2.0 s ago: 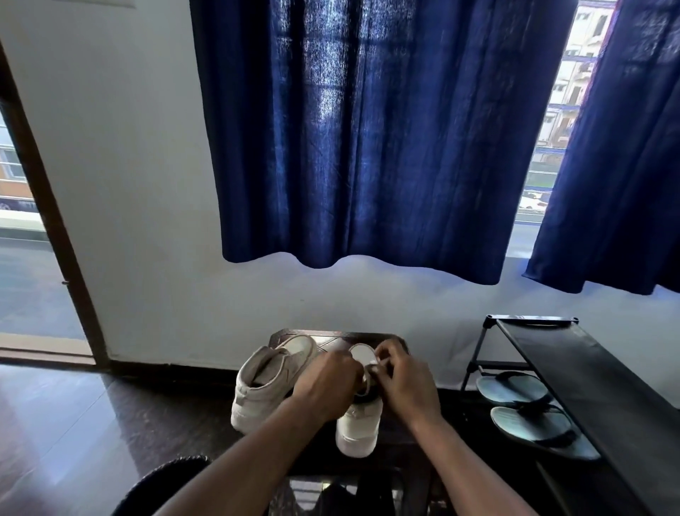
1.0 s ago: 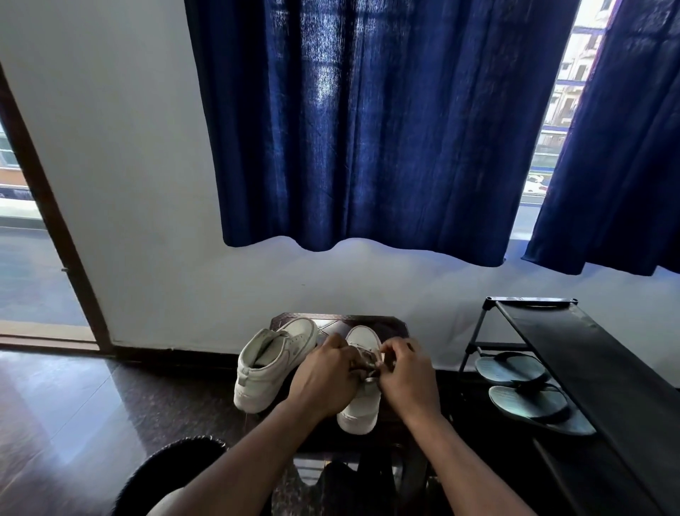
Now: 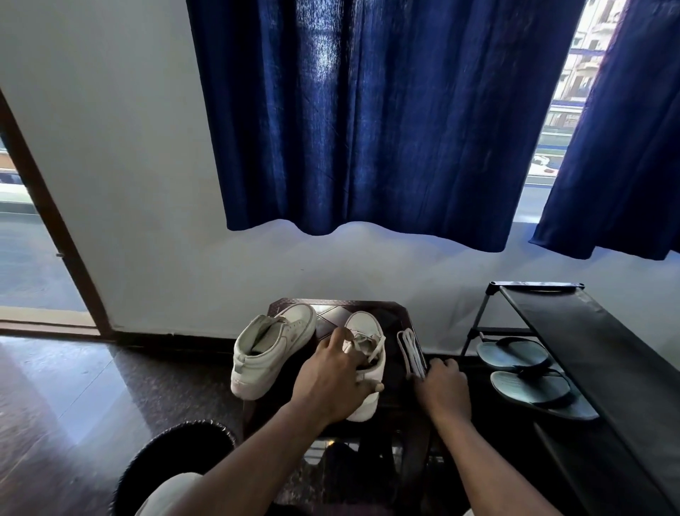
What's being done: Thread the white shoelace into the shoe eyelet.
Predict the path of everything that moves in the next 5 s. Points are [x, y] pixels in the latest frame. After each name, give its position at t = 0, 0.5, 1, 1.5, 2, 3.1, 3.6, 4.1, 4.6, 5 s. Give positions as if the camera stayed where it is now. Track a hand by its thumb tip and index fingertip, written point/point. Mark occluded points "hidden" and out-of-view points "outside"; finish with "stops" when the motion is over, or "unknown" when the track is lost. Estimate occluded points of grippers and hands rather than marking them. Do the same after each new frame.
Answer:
white sneaker with tied laces: [367, 367] [371, 365] [408, 356] [416, 354] stops
white sneaker with red insole: [269, 351] [269, 351] [269, 351] [269, 351] [269, 351] [318, 365] [320, 360] [311, 369] [315, 369] [324, 370]
loose white shoelace: [411, 353] [403, 353] [438, 344] [447, 342] [433, 314] [356, 348] [352, 342] [345, 346] [335, 347] [338, 339]
left hand: [386, 384]/[367, 357] [382, 387]/[371, 358] [421, 373]/[412, 357] [423, 376]/[423, 342] [355, 325]/[351, 304] [310, 322]/[319, 320] [330, 336]/[336, 335] [320, 341]/[323, 345] [310, 386]/[320, 362] [320, 332]/[325, 332]
right hand: [409, 373]/[429, 371] [422, 374]/[414, 371] [435, 343]/[434, 353] [447, 345]/[449, 352] [433, 316]/[434, 319] [360, 365]/[353, 344] [348, 343]/[347, 339] [346, 324]/[356, 327] [329, 333]/[331, 339] [332, 335]/[331, 343]

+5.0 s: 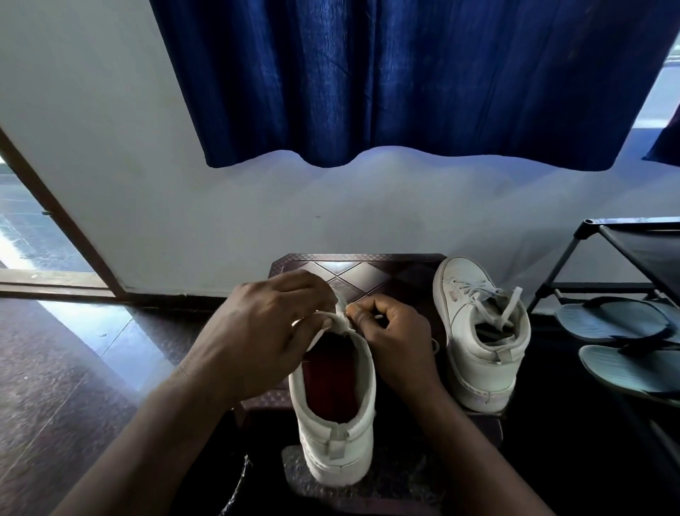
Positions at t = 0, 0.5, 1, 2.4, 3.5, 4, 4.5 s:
loose white shoelace: [361, 317] [367, 319] [369, 320] [346, 311] [343, 316] [325, 293] [322, 295]
left hand: [329, 312]/[338, 311] [319, 366]/[330, 342] [313, 340]/[349, 341] [341, 321]/[338, 319] [339, 319]/[335, 321] [291, 305]/[303, 304] [315, 293]/[318, 298]
right hand: [352, 307]/[351, 319] [349, 306]/[352, 318] [349, 307]/[352, 318] [350, 320]/[358, 317] [340, 320]/[352, 326] [333, 311]/[338, 301] [333, 306]/[330, 310]

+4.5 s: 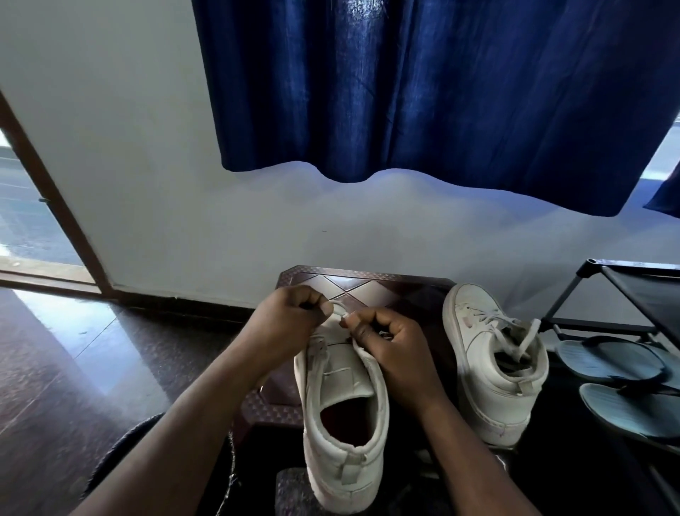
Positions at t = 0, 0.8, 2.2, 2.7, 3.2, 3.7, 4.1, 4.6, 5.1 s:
loose white shoelace: [339, 310] [338, 339] [336, 333] [318, 331] [336, 337] [322, 337] [349, 345] stops
left hand: [333, 307]/[336, 313] [319, 333]/[322, 338] [319, 331]/[322, 338] [288, 308]/[290, 320] [328, 336]/[325, 334] [287, 328]/[292, 326] [330, 340]/[327, 335] [325, 337]/[323, 334] [312, 320]/[304, 326]
right hand: [348, 322]/[345, 326] [345, 327]/[348, 335] [337, 342]/[342, 344] [333, 333]/[340, 347] [342, 333]/[342, 344] [341, 332]/[347, 343] [374, 318]/[368, 328] [370, 329]/[382, 351] [370, 337]/[378, 364]

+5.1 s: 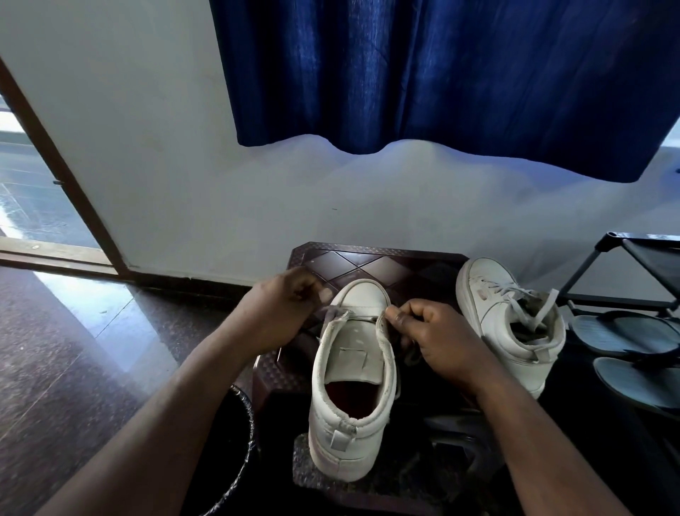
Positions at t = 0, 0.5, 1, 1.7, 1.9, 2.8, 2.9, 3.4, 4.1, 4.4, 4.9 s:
loose white shoelace: [367, 318] [387, 315] [406, 306] [398, 307] [396, 308] [398, 288] [404, 282] [402, 312] [427, 122] outside [374, 302]
left hand: [327, 293]/[319, 299] [326, 297]/[308, 306] [346, 311]/[329, 316] [340, 307]/[335, 307] [335, 312]/[330, 311] [317, 270]/[322, 291] [318, 268]/[323, 288] [323, 270]/[328, 274] outside unknown
right hand: [384, 309]/[393, 334] [399, 278]/[412, 317] [475, 248]/[459, 256] [436, 264]/[426, 269] [425, 266]/[416, 274] [483, 233]/[465, 235] [528, 209]/[510, 213] [468, 241]/[444, 250] outside unknown

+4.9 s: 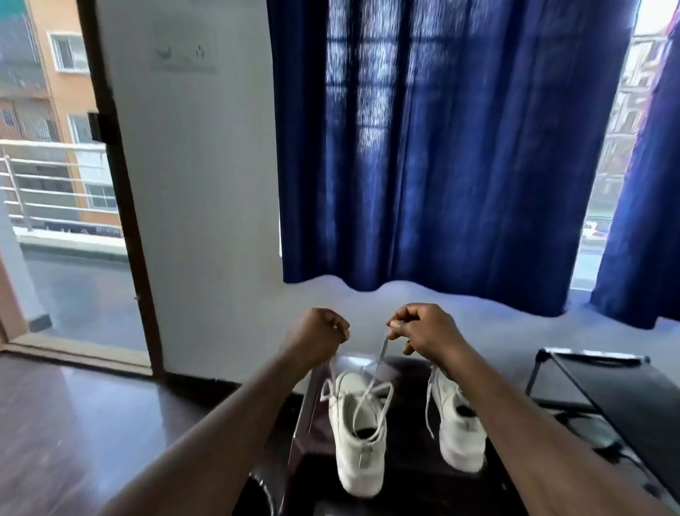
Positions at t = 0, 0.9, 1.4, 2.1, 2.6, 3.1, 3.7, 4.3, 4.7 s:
white sneaker with red insole: [358, 432] [354, 428] [354, 435] [354, 435] [354, 435] [354, 435] [355, 427] [335, 373] [335, 373]
loose white shoelace: [370, 385] [348, 393] [360, 386] [406, 181] [413, 273] [381, 403] [376, 404] [395, 366] [392, 220]
left hand: [340, 336]/[347, 335] [294, 359]/[301, 354] [318, 307]/[334, 308] [431, 24]/[426, 51] [394, 168]/[398, 185] [350, 355]/[345, 364] [341, 396]/[340, 392] [357, 279]/[365, 268] [390, 100]/[393, 107]
right hand: [397, 325]/[393, 328] [371, 399]/[373, 399] [390, 344]/[388, 342] [459, 48]/[447, 41] [428, 184]/[427, 185] [386, 355]/[388, 356] [375, 385]/[376, 395] [408, 274]/[403, 261] [430, 95]/[436, 88]

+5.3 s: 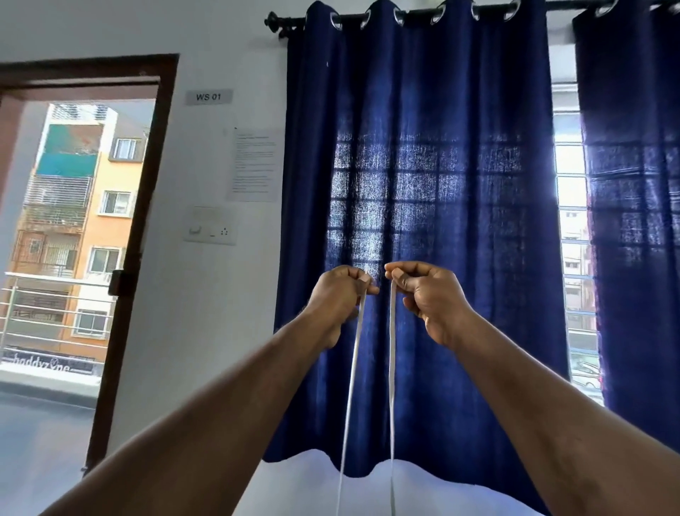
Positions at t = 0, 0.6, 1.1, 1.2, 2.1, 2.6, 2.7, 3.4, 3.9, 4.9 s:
loose white shoelace: [372, 388] [366, 378] [367, 382] [361, 384] [341, 379] [327, 450] [330, 500] outside outside outside
left hand: [364, 281]/[372, 281] [360, 245]/[366, 244] [369, 265]/[372, 267] [367, 266]/[371, 266] [338, 258]/[343, 261] [324, 323]/[331, 321] [328, 355]/[331, 355] outside outside outside
right hand: [394, 275]/[387, 269] [390, 261]/[386, 257] [388, 258]/[387, 253] [388, 259]/[385, 255] [352, 248]/[350, 244] [353, 318]/[349, 315] [353, 351]/[349, 349] outside outside outside

